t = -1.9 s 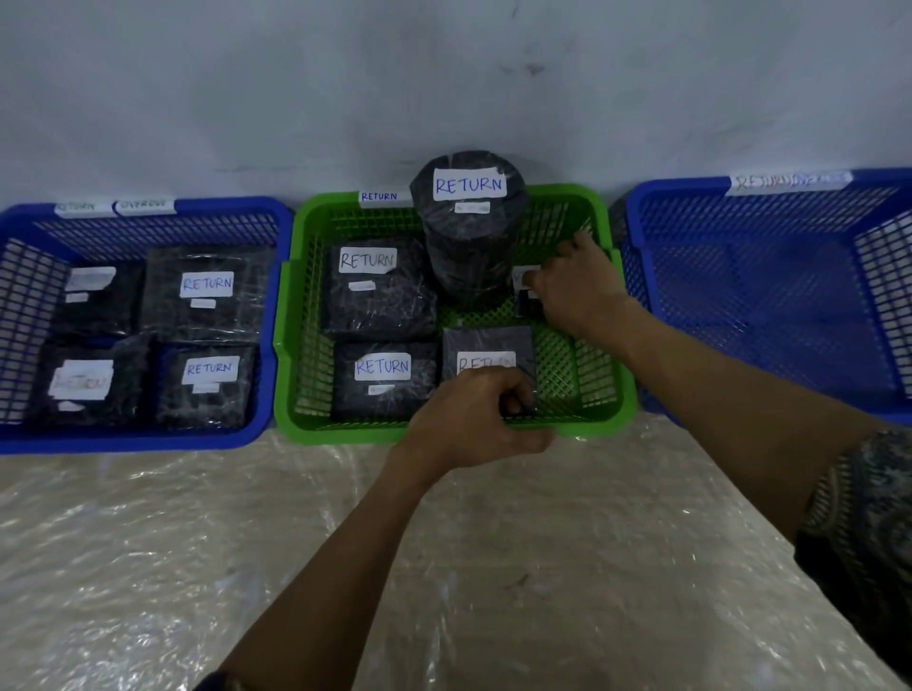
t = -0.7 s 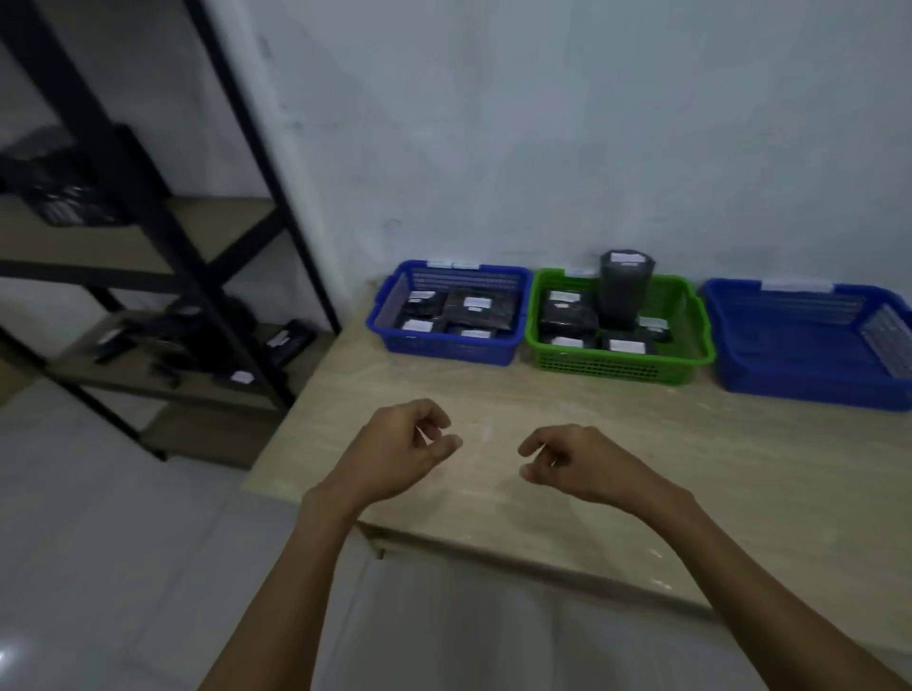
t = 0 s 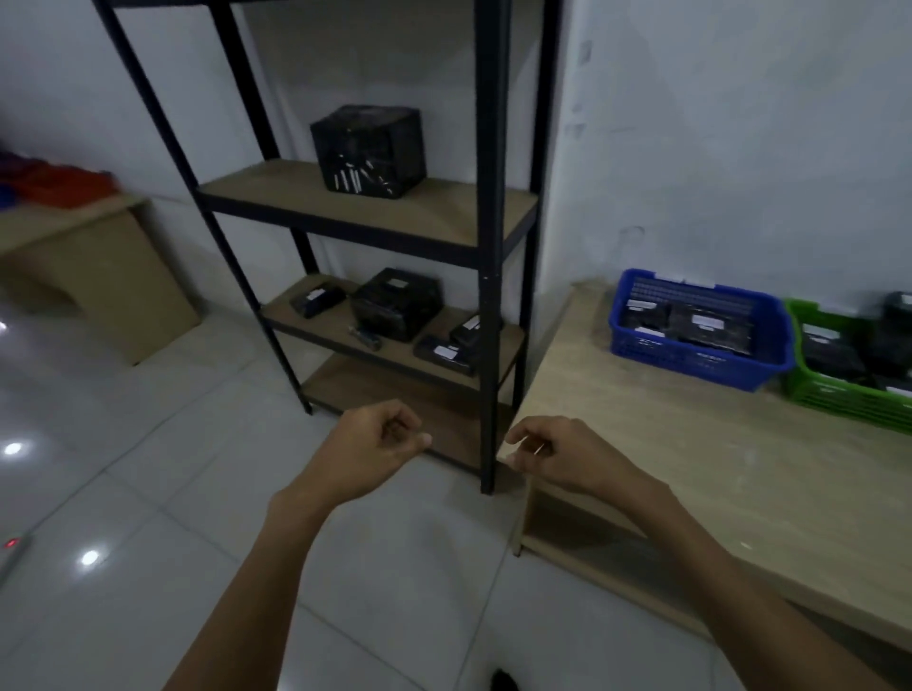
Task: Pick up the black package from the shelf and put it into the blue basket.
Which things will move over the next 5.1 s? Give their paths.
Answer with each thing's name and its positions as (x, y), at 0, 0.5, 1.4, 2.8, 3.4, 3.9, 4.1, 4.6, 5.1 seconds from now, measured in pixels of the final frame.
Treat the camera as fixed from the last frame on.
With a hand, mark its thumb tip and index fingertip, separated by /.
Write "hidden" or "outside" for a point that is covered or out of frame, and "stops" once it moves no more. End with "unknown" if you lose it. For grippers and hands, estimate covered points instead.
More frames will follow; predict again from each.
oblong black package with RETURN label: (318, 299) (318, 299) (318, 299) (296, 287) (280, 304) (212, 355) (187, 374) (250, 471) (575, 620)
left hand: (429, 435)/(419, 430) (279, 346)/(277, 345) (245, 241)/(248, 243) (291, 317)/(296, 308) (257, 338)/(260, 340) (179, 374)/(193, 371) (169, 384)/(187, 380) (237, 448)/(253, 444) (486, 528)/(505, 517)
right hand: (506, 457)/(505, 442) (341, 353)/(345, 346) (275, 312)/(277, 310) (292, 303)/(307, 284) (273, 313)/(294, 306) (192, 363)/(239, 360) (156, 384)/(223, 389) (226, 500)/(269, 517) (634, 664)/(688, 665)

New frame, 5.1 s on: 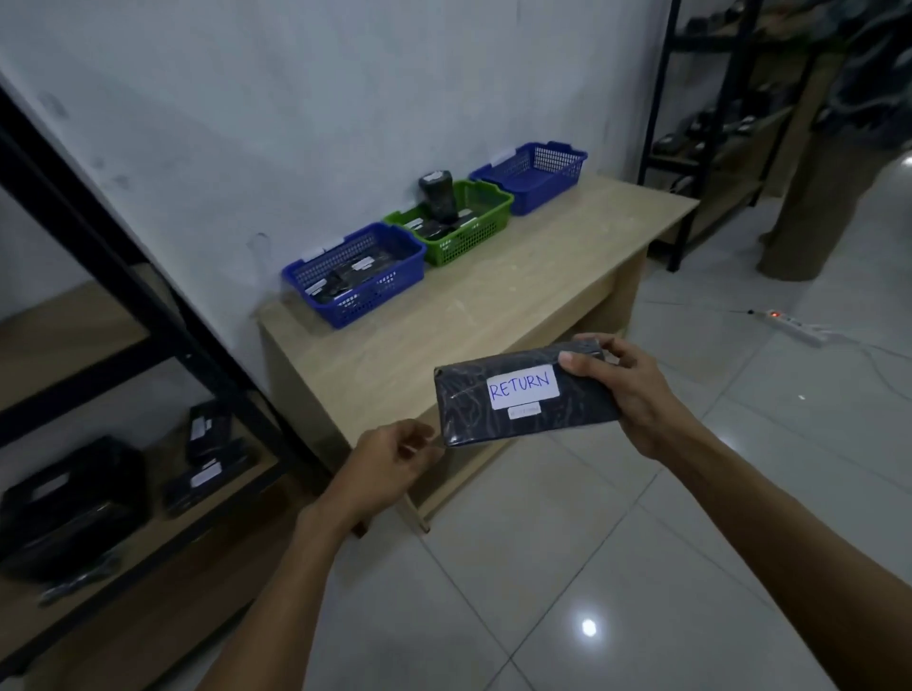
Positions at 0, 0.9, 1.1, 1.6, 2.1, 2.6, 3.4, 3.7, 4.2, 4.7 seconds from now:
oblong black package with RETURN label: (527, 392) (572, 192) (582, 167) (564, 139) (532, 153) (503, 176) (498, 185) stops
left hand: (438, 445)/(435, 434) (515, 225)/(509, 226) (532, 201)/(525, 203) (523, 175)/(517, 178) (505, 172)/(483, 175) (490, 188)/(470, 182) (496, 179)/(470, 177) (504, 167)/(487, 169) (530, 169)/(518, 171) (552, 218)/(538, 222)
right hand: (562, 360)/(568, 342) (584, 180)/(582, 180) (590, 156)/(587, 160) (568, 126)/(564, 130) (531, 144)/(531, 148) (504, 163)/(505, 171) (508, 191)/(502, 172) (516, 171)/(510, 167) (546, 176)/(540, 175) (581, 218)/(569, 217)

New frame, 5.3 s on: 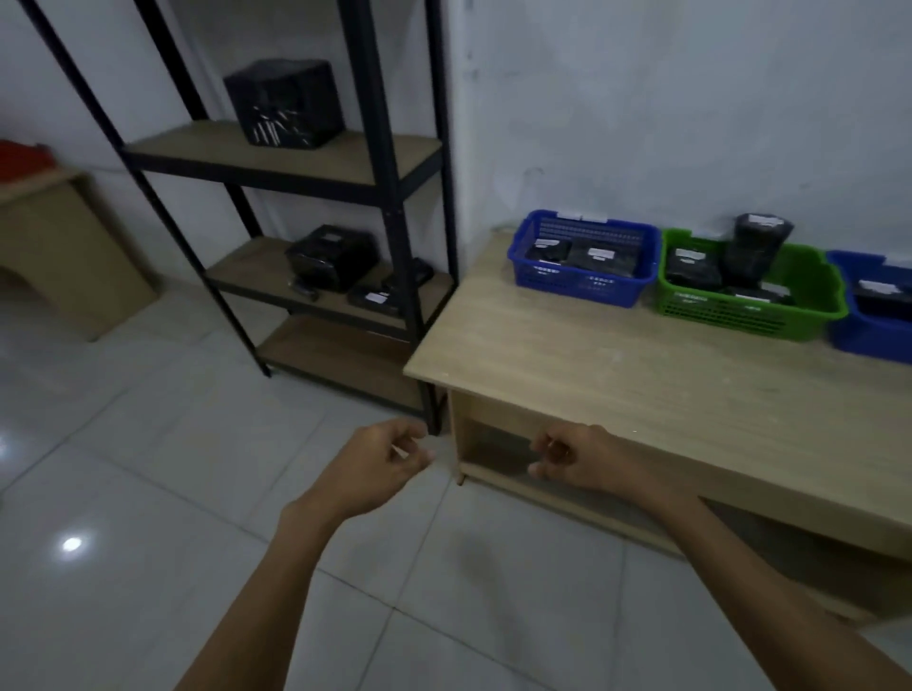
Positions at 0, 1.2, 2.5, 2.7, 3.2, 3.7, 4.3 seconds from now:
long flat black package with RETURN label: (376, 299) (376, 299) (368, 295) (369, 296) (366, 303) (344, 295) (279, 324)
left hand: (434, 448)/(427, 430) (275, 294)/(278, 296) (350, 320)/(346, 314) (346, 330)/(348, 308) (346, 330)/(349, 305) (332, 327)/(337, 320) (266, 346)/(275, 341)
right hand: (527, 468)/(530, 452) (306, 313)/(311, 306) (371, 313)/(390, 295) (368, 317)/(391, 296) (357, 305)/(384, 314) (334, 301)/(351, 304) (262, 334)/(296, 329)

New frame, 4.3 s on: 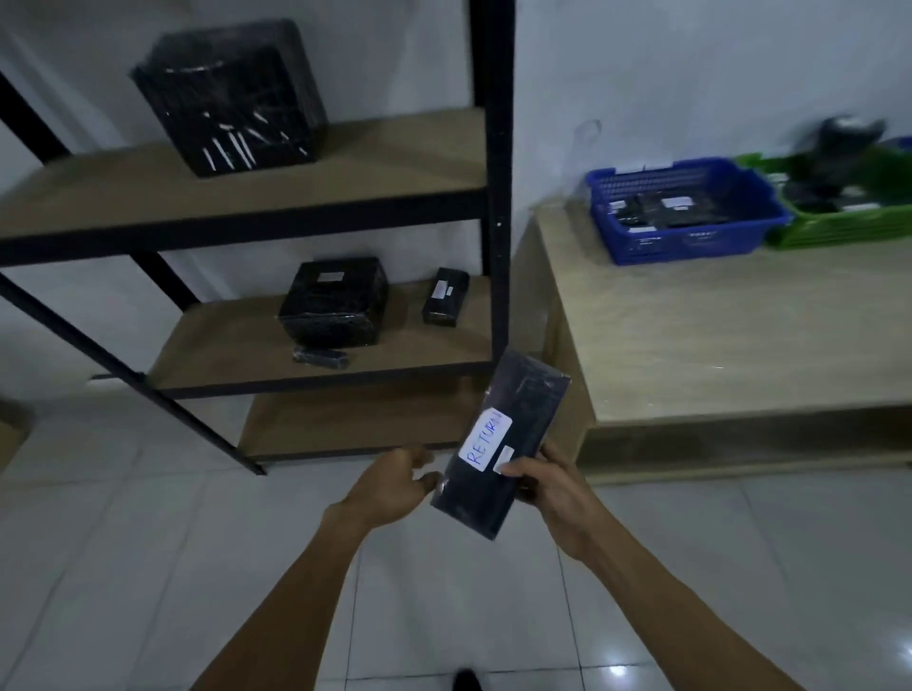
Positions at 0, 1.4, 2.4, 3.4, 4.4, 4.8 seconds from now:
long flat black package with RETURN label: (500, 445) outside outside outside outside outside
left hand: (439, 475)/(431, 459) outside outside outside outside outside
right hand: (496, 473)/(500, 436) outside outside outside outside outside

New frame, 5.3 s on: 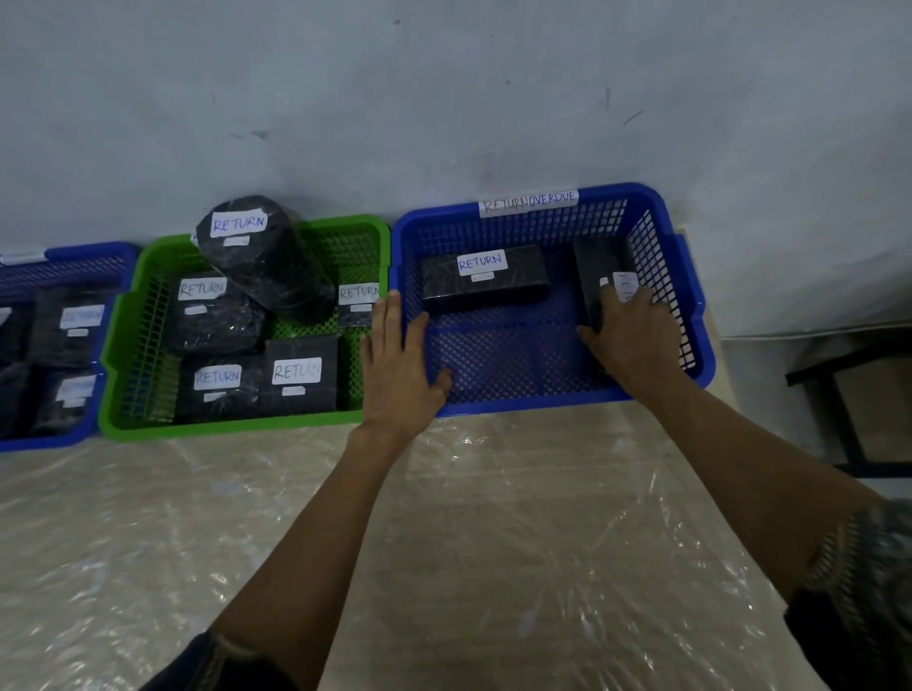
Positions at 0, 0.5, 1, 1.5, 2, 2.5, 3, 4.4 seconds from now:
left hand: (448, 370)/(421, 315) (449, 370)/(422, 315) (443, 361)/(427, 323) (359, 488)/(344, 431) outside outside outside outside
right hand: (582, 328)/(613, 279) (575, 321)/(621, 281) (554, 349)/(587, 328) (450, 507)/(472, 450) outside outside outside outside

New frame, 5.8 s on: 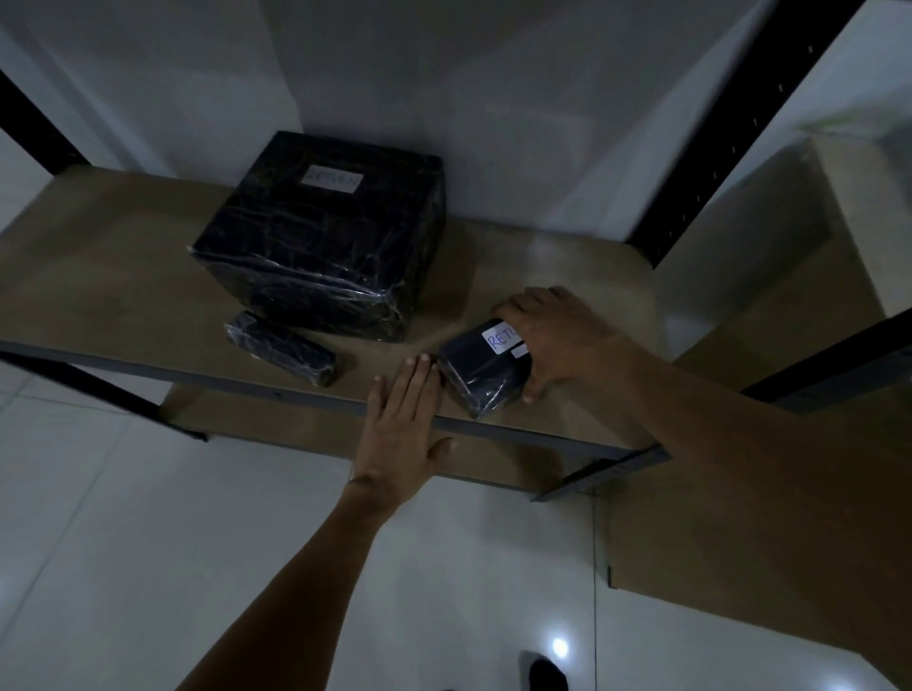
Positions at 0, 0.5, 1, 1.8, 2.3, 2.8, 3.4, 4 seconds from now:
thick black package with RETURN label: (496, 359) (510, 368) (527, 382) outside hidden hidden hidden outside
left hand: (455, 439)/(428, 370) (450, 428)/(427, 371) (449, 425)/(428, 370) outside/(559, 649) unknown
right hand: (528, 400)/(493, 309) (528, 423)/(509, 313) (541, 446)/(557, 351) outside unknown

